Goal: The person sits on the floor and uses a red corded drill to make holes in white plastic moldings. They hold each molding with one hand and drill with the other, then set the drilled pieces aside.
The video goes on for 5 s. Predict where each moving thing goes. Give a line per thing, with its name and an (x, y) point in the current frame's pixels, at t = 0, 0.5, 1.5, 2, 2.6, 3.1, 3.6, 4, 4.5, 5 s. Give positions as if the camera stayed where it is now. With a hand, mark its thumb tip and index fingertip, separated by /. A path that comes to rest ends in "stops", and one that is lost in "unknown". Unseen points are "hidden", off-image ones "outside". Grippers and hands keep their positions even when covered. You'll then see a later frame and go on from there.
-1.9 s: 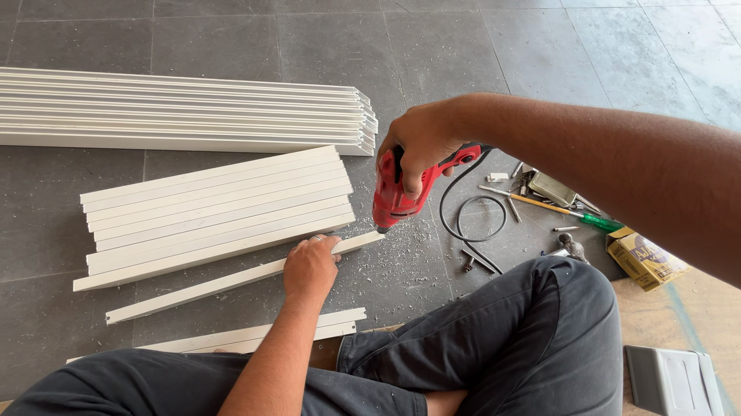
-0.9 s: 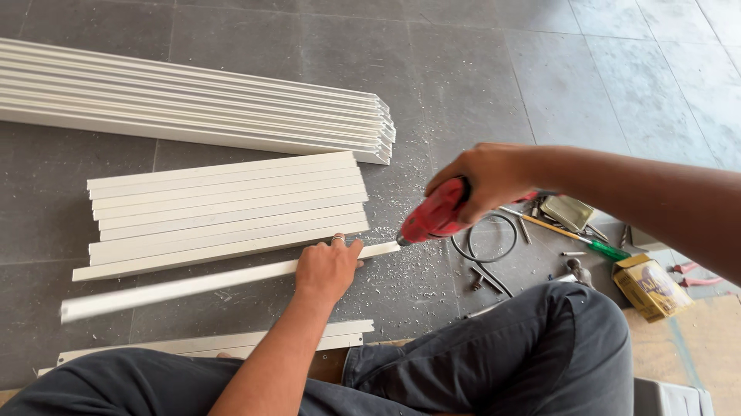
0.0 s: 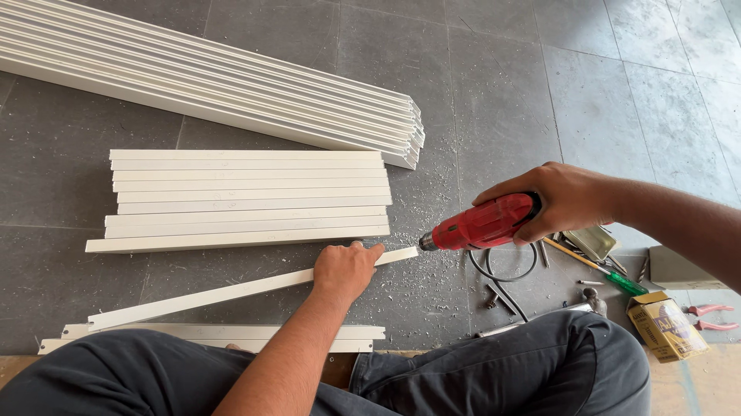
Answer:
red corded drill: (486, 223) (482, 225) (501, 249) (512, 256) (507, 256) (506, 258) (505, 254) (508, 254) (506, 254) (503, 258)
short white plastic molding: (255, 287) (251, 287) (258, 299) (264, 309) (259, 315) stops
left hand: (373, 270)/(376, 247) (368, 267)/(370, 247) (374, 269)/(378, 262) (382, 276)/(384, 269) (382, 281)/(382, 272) stops
right hand: (513, 249)/(474, 201) (509, 249)/(470, 203) (495, 265)/(492, 237) (507, 267)/(504, 245) (502, 274)/(500, 245) (504, 274)/(501, 243) (504, 272)/(500, 239) (506, 270)/(501, 240) (509, 273)/(499, 234) (513, 277)/(497, 239)

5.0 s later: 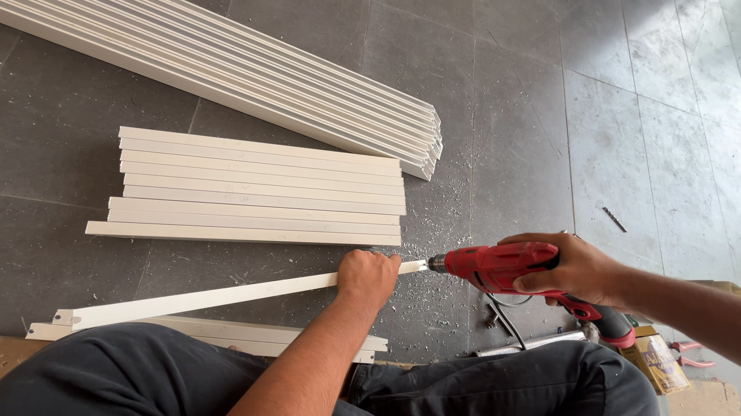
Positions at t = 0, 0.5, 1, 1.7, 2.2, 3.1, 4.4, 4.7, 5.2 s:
red corded drill: (504, 268) (505, 267) (498, 262) (488, 263) (559, 208) (486, 224) (488, 259) (472, 247) (466, 249)
short white plastic molding: (252, 292) (252, 293) (250, 289) (248, 286) (244, 276) (226, 278) (255, 270) stops
left hand: (380, 278)/(379, 268) (377, 277)/(377, 266) (374, 269)/(375, 261) (369, 272)/(376, 265) (355, 280)/(360, 266) (322, 293)/(315, 262) (337, 263)/(349, 246) stops
right hand: (511, 287)/(499, 248) (512, 285)/(501, 246) (511, 281)/(490, 238) (506, 289)/(481, 242) (566, 228)/(559, 184) (501, 221)/(489, 215) (494, 276)/(483, 235) (479, 267)/(462, 222) (480, 271)/(457, 224)

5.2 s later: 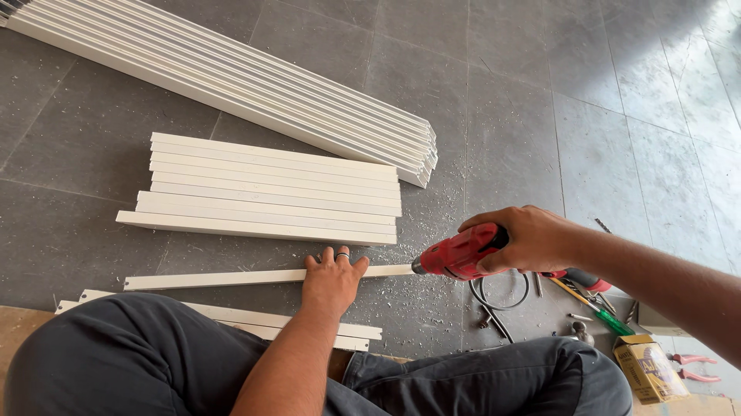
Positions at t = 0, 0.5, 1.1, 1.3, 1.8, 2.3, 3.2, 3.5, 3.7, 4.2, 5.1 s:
red corded drill: (467, 253) (472, 260) (503, 265) (526, 265) (483, 275) (460, 260) (508, 280) (516, 229) (475, 239) (486, 224) (520, 221)
short white plastic molding: (270, 276) (273, 273) (276, 269) (276, 270) (277, 271) (274, 272) (277, 269) (278, 269) (249, 283) (235, 302) (235, 302)
short white plastic molding: (256, 228) (256, 228) (256, 228) (256, 228) (256, 228) (256, 228) (256, 228) (256, 228) (256, 228) (260, 225) (277, 247)
left hand: (350, 273)/(361, 259) (344, 277)/(363, 260) (340, 277)/(361, 261) (339, 276)/(360, 261) (338, 277)/(358, 261) (343, 275)/(360, 258) (338, 279)/(358, 264) (343, 280)/(351, 261) (338, 287)/(322, 269) (318, 250)/(311, 226) (319, 266)/(320, 247)
right hand: (479, 273)/(458, 231) (487, 281)/(464, 239) (514, 286)/(500, 243) (532, 286)/(521, 242) (492, 294)/(482, 252) (469, 276)/(458, 245) (521, 311)/(495, 257) (528, 245)/(528, 214) (486, 241)/(480, 230) (514, 231)/(489, 219) (543, 252)/(507, 208)

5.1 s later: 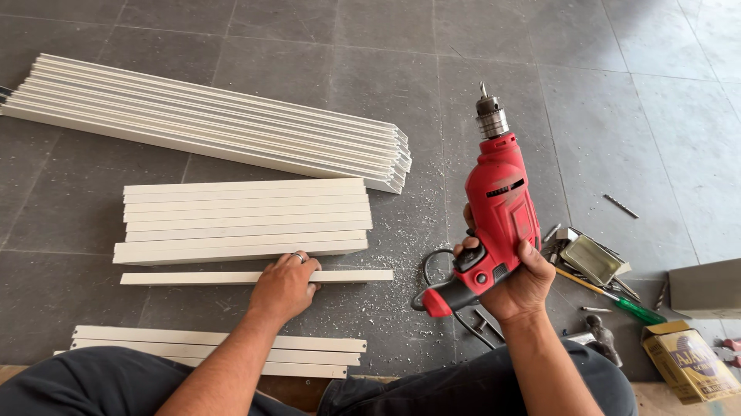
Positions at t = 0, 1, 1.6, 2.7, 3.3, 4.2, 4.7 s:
red corded drill: (500, 214) (494, 276) (491, 271) (480, 258) (479, 257) (384, 249) (403, 246)
left hand: (317, 287)/(317, 268) (350, 280)/(352, 261) (350, 282)/(353, 262) (352, 282)/(355, 262) (351, 282)/(355, 259) (336, 269)/(339, 255) (342, 274)/(341, 255)
right hand: (526, 245)/(489, 201) (503, 302)/(496, 250) (500, 296)/(491, 242) (494, 289)/(474, 228) (492, 289)/(474, 229) (410, 243)/(377, 236) (443, 251)/(415, 238)

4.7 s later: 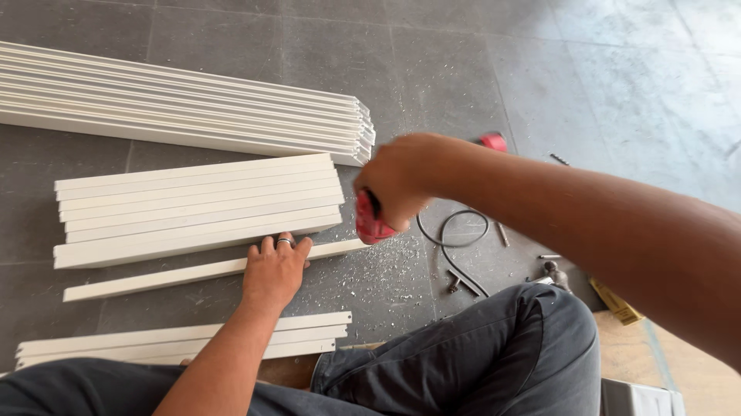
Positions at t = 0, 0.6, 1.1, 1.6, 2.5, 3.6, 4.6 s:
red corded drill: (372, 220) (447, 225) (441, 218) (439, 220) (444, 222) (445, 225) (435, 224)
short white plastic molding: (217, 269) (223, 299) (227, 312) (225, 313) (223, 317) (221, 315) (228, 313)
left hand: (311, 258)/(307, 240) (331, 258)/(334, 253) (339, 262)/(340, 256) (342, 264)/(338, 255) (338, 268)/(337, 257) (340, 271)/(337, 259) (340, 261)/(333, 259)
right hand: (411, 219)/(382, 211) (461, 245)/(446, 210) (451, 238)/(438, 204) (448, 240)/(439, 207) (452, 245)/(442, 204) (455, 250)/(442, 206) (451, 248)/(428, 203)

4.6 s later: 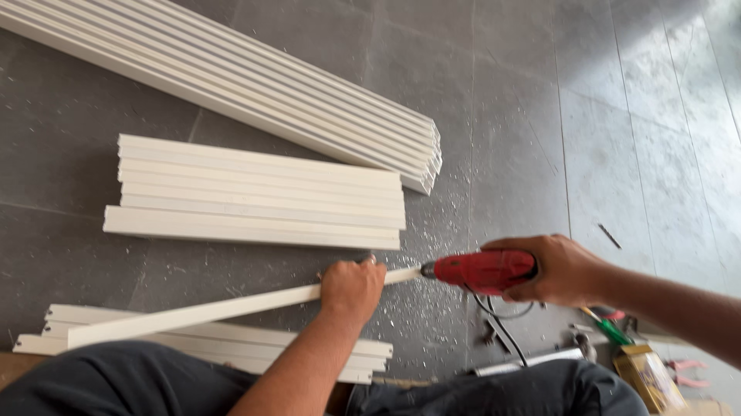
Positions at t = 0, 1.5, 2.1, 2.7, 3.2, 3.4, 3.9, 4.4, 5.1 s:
red corded drill: (486, 272) (495, 245) (495, 240) (492, 248) (495, 252) (510, 266) (508, 307) stops
short white plastic molding: (247, 305) (300, 229) (241, 260) (253, 264) (252, 269) (255, 270) (260, 273) stops
left hand: (370, 278)/(363, 273) (313, 229)/(307, 216) (239, 255)/(163, 273) (350, 280)/(350, 245) (358, 292)/(357, 261) (368, 289)/(365, 268) (370, 286)/(379, 272) stops
right hand: (501, 301)/(482, 247) (503, 251)/(496, 246) (505, 247)/(496, 243) (503, 251)/(495, 245) (502, 264)/(500, 247) (517, 294)/(515, 249) (519, 340)/(505, 279) stops

